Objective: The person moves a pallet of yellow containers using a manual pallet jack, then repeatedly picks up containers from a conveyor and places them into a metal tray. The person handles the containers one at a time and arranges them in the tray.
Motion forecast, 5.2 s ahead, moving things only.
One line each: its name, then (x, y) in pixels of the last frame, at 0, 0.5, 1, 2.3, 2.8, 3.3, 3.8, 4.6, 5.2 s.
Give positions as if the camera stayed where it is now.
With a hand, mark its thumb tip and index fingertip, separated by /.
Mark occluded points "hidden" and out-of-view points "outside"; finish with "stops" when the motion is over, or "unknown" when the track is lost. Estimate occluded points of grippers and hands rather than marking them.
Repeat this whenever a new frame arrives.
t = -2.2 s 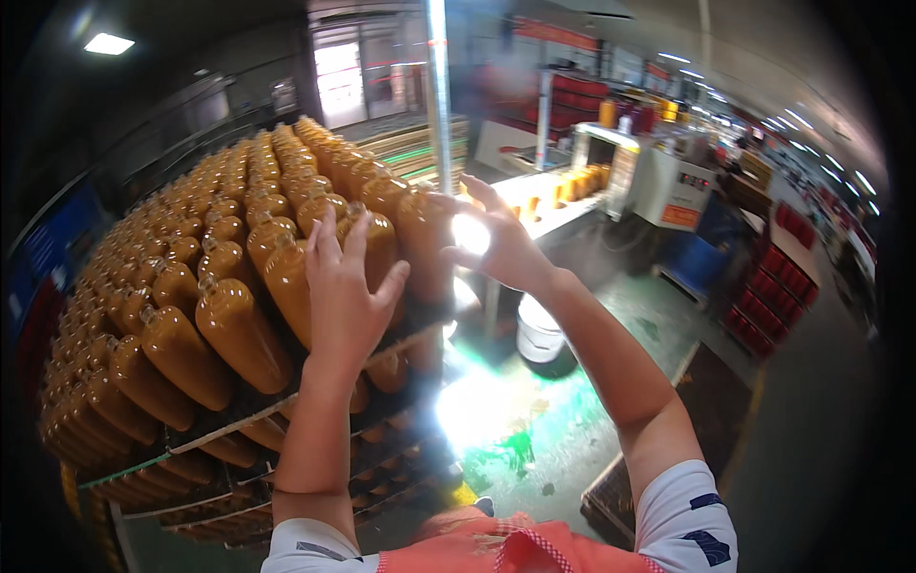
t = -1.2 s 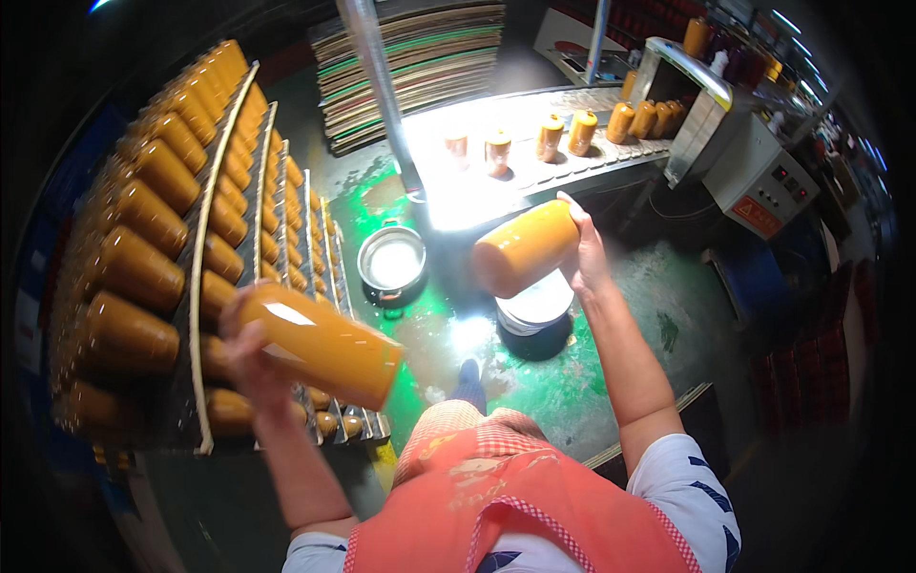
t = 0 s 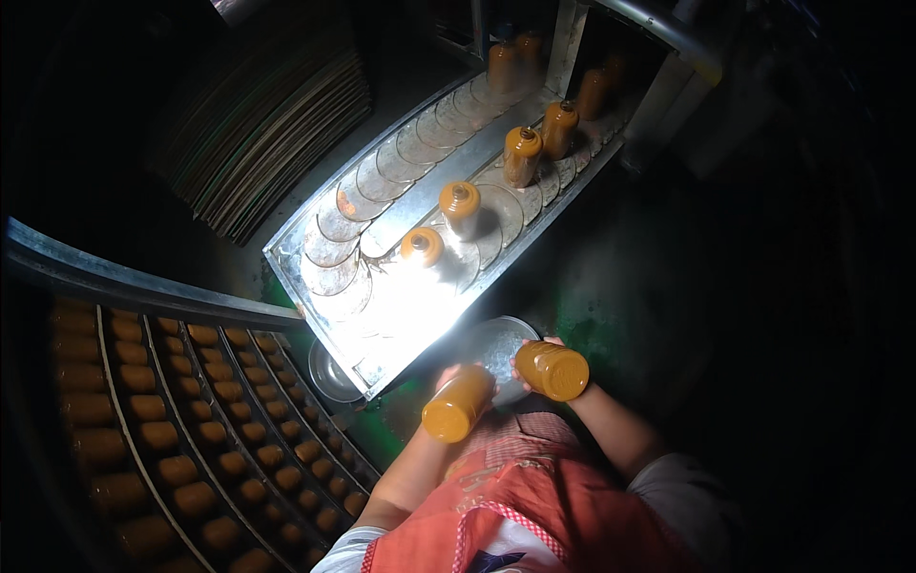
yellow bottle: (457, 403) (470, 399) (475, 403) (458, 220) stops
yellow bottle: (551, 370) (563, 351) (581, 337) (506, 171) (506, 171) (506, 171) (506, 171) (506, 171) hidden
yellow bottle: hidden hidden hidden hidden outside hidden (285, 555) (452, 380) (469, 261)
yellow bottle: hidden hidden hidden hidden (138, 553) (143, 559) (299, 462) (534, 381) (554, 221)
left hand: (456, 366)/(478, 367) (459, 353)/(485, 353) (462, 358)/(485, 360) (370, 422)/(367, 414) unknown
right hand: (553, 342)/(530, 344) (555, 318)/(532, 324) (567, 304)/(549, 306) (502, 336)/(488, 325) (218, 499)/(191, 499) (145, 549)/(129, 549) (295, 411)/(290, 381) (544, 355)/(522, 353) (576, 213)/(578, 201)

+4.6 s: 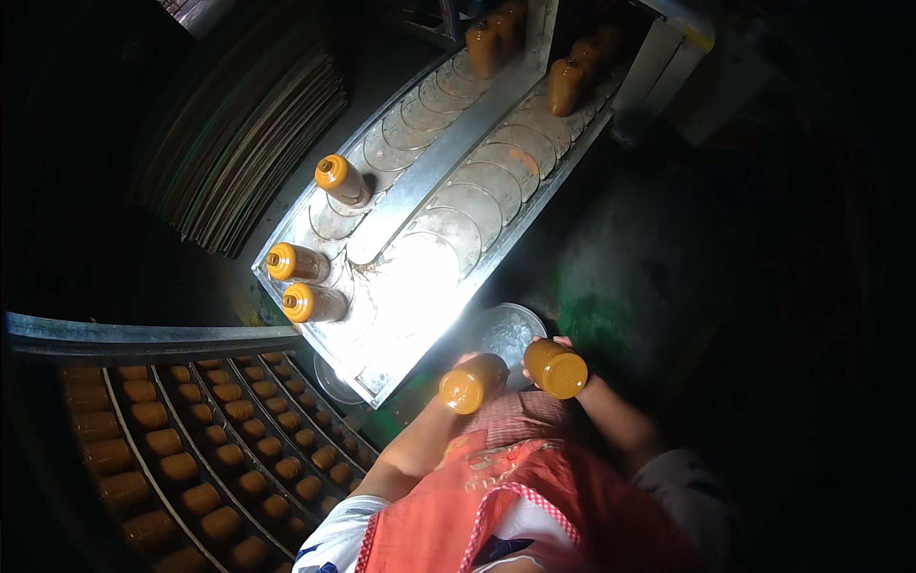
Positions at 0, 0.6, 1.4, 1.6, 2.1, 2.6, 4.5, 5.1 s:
yellow bottle: (472, 382) (473, 265) (575, 97) (575, 97) (575, 97) (575, 97) hidden hidden
yellow bottle: (554, 368) (554, 203) (566, 76) (566, 76) (566, 76) hidden hidden hidden
yellow bottle: hidden hidden hidden hidden hidden hidden (571, 244) (562, 54)
yellow bottle: outside outside outside outside outside outside (637, 191) (569, 28)
left hand: (498, 374)/(499, 377) (449, 244)/(445, 237) (499, 262)/(499, 254) (461, 397)/(455, 388) unknown
right hand: (558, 336)/(536, 338) (574, 189)/(574, 175) (567, 191)/(561, 178) (547, 296)/(533, 291) outside unknown

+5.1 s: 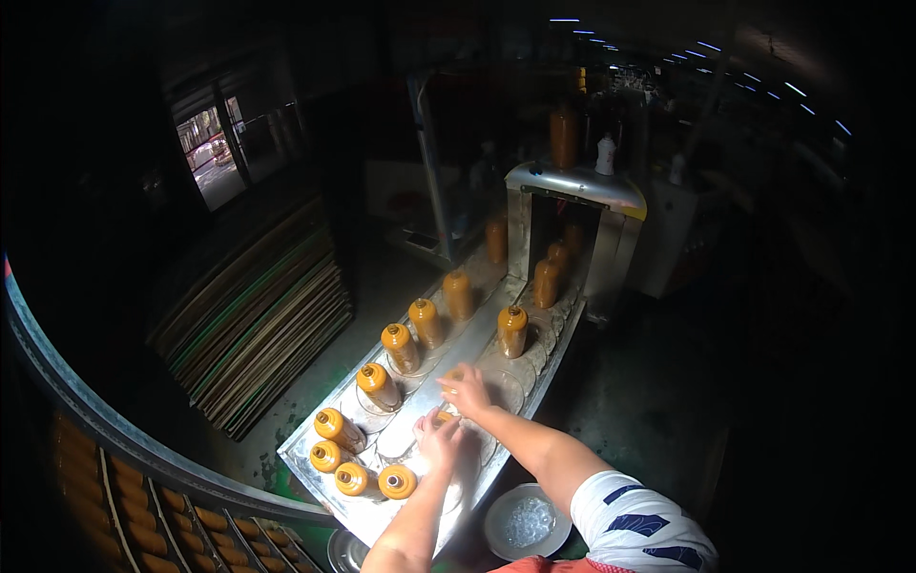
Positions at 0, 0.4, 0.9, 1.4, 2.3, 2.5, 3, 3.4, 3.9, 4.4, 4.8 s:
yellow bottle: (445, 425) (522, 380) (522, 380) (522, 380) (522, 380) (522, 380) hidden hidden hidden hidden hidden
yellow bottle: (458, 384) (543, 340) (543, 340) (543, 340) (543, 340) (543, 340) hidden hidden hidden hidden hidden
yellow bottle: hidden hidden hidden hidden hidden hidden outside (516, 535) (356, 431) (358, 382) (397, 377)
yellow bottle: hidden hidden hidden hidden hidden outside (585, 538) (605, 513) (636, 458) (585, 387) (553, 336)
yellow bottle: hidden hidden hidden hidden (315, 452) (315, 452) (315, 452) (315, 452) (315, 452) (315, 452) (489, 318)
left hand: (461, 430)/(455, 418) (485, 472)/(484, 460) outside unknown
right hand: (445, 394)/(438, 378) (559, 445)/(553, 434) outside unknown

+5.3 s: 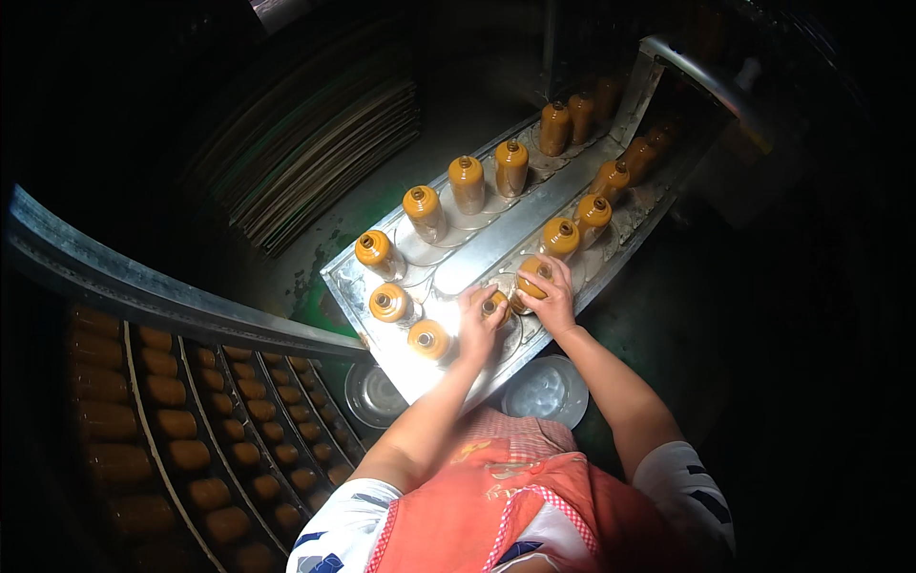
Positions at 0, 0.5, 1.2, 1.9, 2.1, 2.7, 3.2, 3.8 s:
yellow bottle: (532, 282) (583, 219) (583, 219) hidden hidden hidden hidden hidden
yellow bottle: (494, 307) (543, 243) (543, 243) hidden hidden hidden hidden hidden
yellow bottle: (158, 530) (158, 530) (158, 530) (202, 572) (228, 562) (541, 457) (581, 415) (499, 288)
yellow bottle: (149, 459) (149, 459) (149, 459) hidden hidden outside (788, 498) hidden
left hand: (501, 306)/(489, 288) (534, 396)/(521, 379) unknown
right hand: (522, 296)/(520, 274) (595, 234)/(587, 215) unknown

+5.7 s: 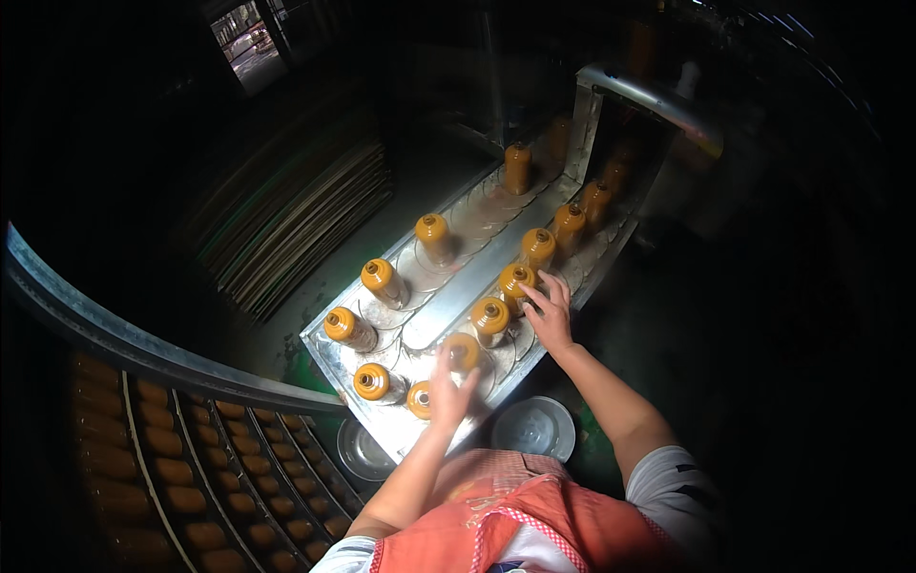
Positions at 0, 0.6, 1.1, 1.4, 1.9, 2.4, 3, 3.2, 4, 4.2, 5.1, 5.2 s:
yellow bottle: (517, 284) (568, 210) hidden hidden hidden hidden hidden hidden hidden hidden hidden hidden
yellow bottle: hidden hidden hidden hidden hidden outside (550, 532) (417, 468) (317, 314) (274, 424) hidden hidden
yellow bottle: hidden hidden hidden hidden hidden outside (677, 531) (696, 537) (437, 486) (424, 420) hidden hidden
yellow bottle: hidden (84, 488) (84, 488) (84, 488) (84, 488) hidden hidden hidden hidden hidden (106, 519) (106, 519)
yellow bottle: hidden (76, 425) (76, 425) (76, 425) (76, 425) (76, 425) (76, 425) (76, 425) (76, 425) (76, 425) (76, 425) (106, 473)
right hand: (528, 307)/(521, 285) (419, 551)/(390, 551) unknown

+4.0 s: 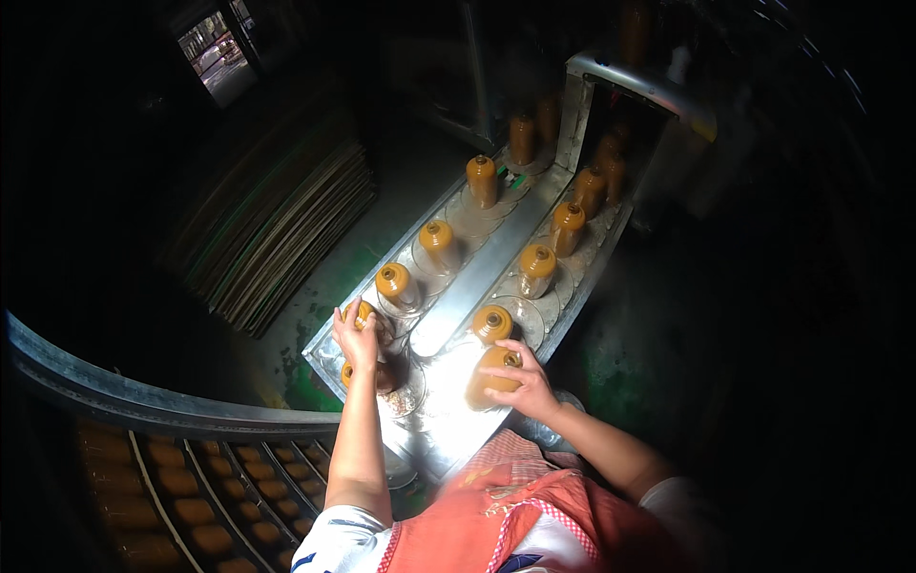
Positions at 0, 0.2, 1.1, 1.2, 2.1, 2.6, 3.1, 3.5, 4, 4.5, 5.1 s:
yellow bottle: (365, 321) (362, 394) hidden hidden hidden hidden hidden hidden hidden hidden hidden
yellow bottle: (494, 377) (463, 363) hidden hidden hidden hidden hidden hidden hidden hidden hidden
yellow bottle: hidden hidden (162, 570) (160, 570) outside (524, 499) (522, 440) (503, 388) (526, 285) (580, 224) hidden
yellow bottle: (112, 468) (112, 468) (112, 468) (143, 518) (407, 522) (603, 479) (653, 351) (623, 171) (623, 146) (623, 146) hidden
left hand: (373, 316)/(358, 299) (367, 404)/(360, 388) (153, 543)/(129, 531) (154, 543)/(131, 530) outside/(237, 559) (501, 475)/(524, 471) (516, 406)/(536, 407) (483, 390)/(476, 367) (530, 309)/(528, 290) (582, 304)/(582, 287) unknown
right hand: (489, 392)/(484, 371) (457, 384)/(447, 371) (157, 523)/(140, 521) (136, 524)/(120, 515) (396, 516)/(390, 472) (590, 466)/(572, 464) (685, 328)/(679, 318) (618, 176)/(627, 158) (629, 171)/(628, 165) (624, 307)/(616, 301) (541, 445)/(522, 448)

